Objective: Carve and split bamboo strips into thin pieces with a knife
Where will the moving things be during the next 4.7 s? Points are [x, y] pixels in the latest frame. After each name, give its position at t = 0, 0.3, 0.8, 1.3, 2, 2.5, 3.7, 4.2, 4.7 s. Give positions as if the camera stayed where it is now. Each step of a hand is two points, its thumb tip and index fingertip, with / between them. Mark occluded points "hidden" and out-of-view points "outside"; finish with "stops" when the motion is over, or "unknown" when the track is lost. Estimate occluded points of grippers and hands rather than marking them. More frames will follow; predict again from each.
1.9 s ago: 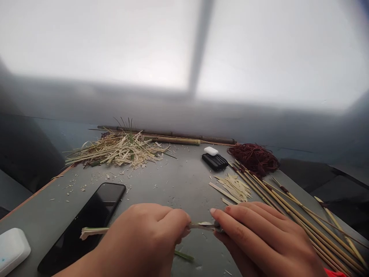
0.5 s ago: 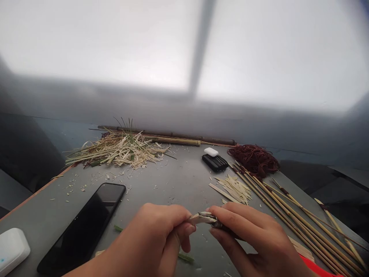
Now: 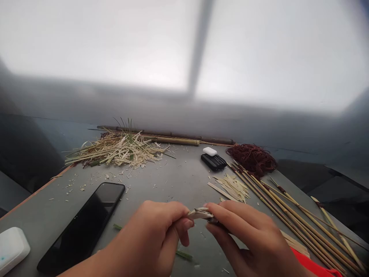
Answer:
knife with dark red handle: [222, 224] [222, 223] [229, 228] [232, 224] [229, 221] [227, 228] hidden hidden [238, 246]
green-backed bamboo strip with knobby end: [194, 215] [194, 214] [195, 213] [205, 222] [198, 223] [198, 225] [151, 192] [142, 171] [134, 168]
left hand: [186, 221]/[185, 246] [187, 220]/[186, 245] [188, 218]/[189, 243] [200, 229]/[206, 253] [212, 228]/[211, 243] [209, 232]/[210, 249] [149, 164]/[151, 157] [135, 153]/[137, 145] [132, 149]/[136, 142]
right hand: [216, 220]/[205, 211] [213, 221]/[204, 212] [212, 224]/[201, 220] [207, 226]/[221, 229] [208, 215]/[218, 223] [210, 220]/[217, 225] unknown

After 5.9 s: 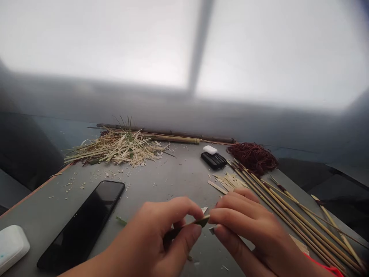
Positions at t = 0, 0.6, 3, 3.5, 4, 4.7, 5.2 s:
knife with dark red handle: hidden hidden hidden [210, 234] [209, 238] [234, 221] [220, 218]
green-backed bamboo strip with knobby end: [196, 224] [200, 231] hidden [203, 239] [203, 236] stops
left hand: [199, 227]/[202, 227] [201, 235]/[204, 247] unknown
right hand: [217, 223]/[213, 234] [222, 219]/[210, 222] [218, 226]/[228, 254] [223, 227]/[218, 249] [219, 229]/[215, 251] [207, 218]/[225, 229] [207, 214]/[227, 232]

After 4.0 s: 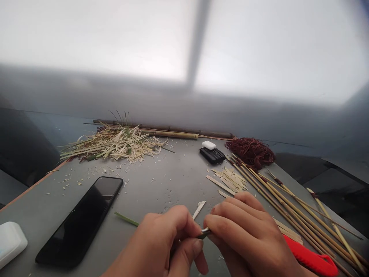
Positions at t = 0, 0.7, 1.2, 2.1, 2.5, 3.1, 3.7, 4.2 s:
knife with dark red handle: [206, 232] [232, 215] [218, 212] [227, 207] [228, 225] [218, 235] [213, 235] hidden
green-backed bamboo strip with knobby end: [201, 230] [200, 226] [199, 228] [199, 217] [199, 232] [188, 227] [190, 232] [190, 239]
right hand: [217, 223]/[213, 244] [205, 212]/[223, 222] [205, 208]/[224, 225] [216, 209]/[213, 214] [227, 233]/[217, 232] [218, 235]/[200, 219] [215, 245]/[206, 241] [218, 251]/[208, 251]

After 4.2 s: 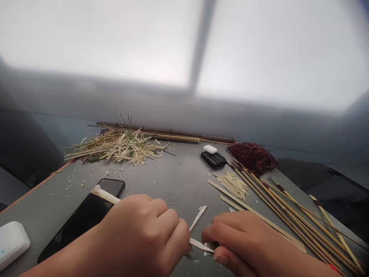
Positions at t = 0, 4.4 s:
green-backed bamboo strip with knobby end: [193, 242] [193, 204]
left hand: [186, 230]/[163, 250] [190, 239]/[189, 215]
right hand: [221, 255]/[210, 256] [233, 190]/[228, 184]

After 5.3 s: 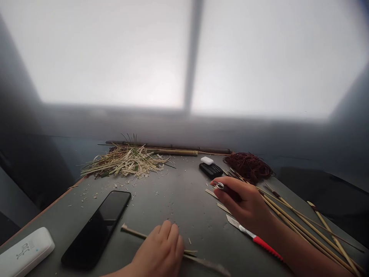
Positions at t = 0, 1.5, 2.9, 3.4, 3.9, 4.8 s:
knife with dark red handle: [232, 193] [206, 223] stops
long flat pale bamboo strip: [212, 195] [231, 206] [184, 207] [183, 222] [185, 218] [182, 218]
left hand: [171, 251]/[173, 254] [170, 215]/[179, 212] [163, 226]/[162, 243] [172, 229]/[175, 236] [174, 225]/[175, 232] [177, 222]/[178, 230]
right hand: [215, 190]/[212, 187] [224, 197]/[232, 209] [200, 196]/[203, 179] [190, 219]/[196, 233] [199, 226]/[193, 234] [187, 220]/[184, 226]

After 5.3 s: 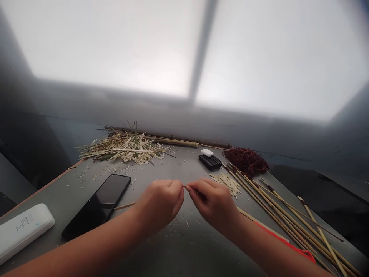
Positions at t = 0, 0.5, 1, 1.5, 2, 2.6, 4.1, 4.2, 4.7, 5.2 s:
long flat pale bamboo strip: [184, 185] [181, 155] [184, 175] [183, 170] [182, 168] [183, 165] [176, 171] [177, 172] [184, 185] [183, 173]
left hand: [180, 189]/[177, 197] [173, 161]/[178, 166] [167, 173]/[177, 183] [170, 171]/[178, 177] [170, 171]/[177, 176] [176, 168]/[180, 176] [170, 171]/[172, 175] [170, 172]/[176, 177] [173, 184]/[181, 191] [172, 174]/[178, 181]
right hand: [191, 186]/[188, 192] [186, 156]/[182, 164] [189, 175]/[184, 179] [186, 169]/[186, 176] [187, 167]/[185, 175] [187, 165]/[185, 174] [181, 174]/[177, 172] [181, 175]/[177, 178] [185, 185]/[187, 193] [187, 176]/[190, 185]

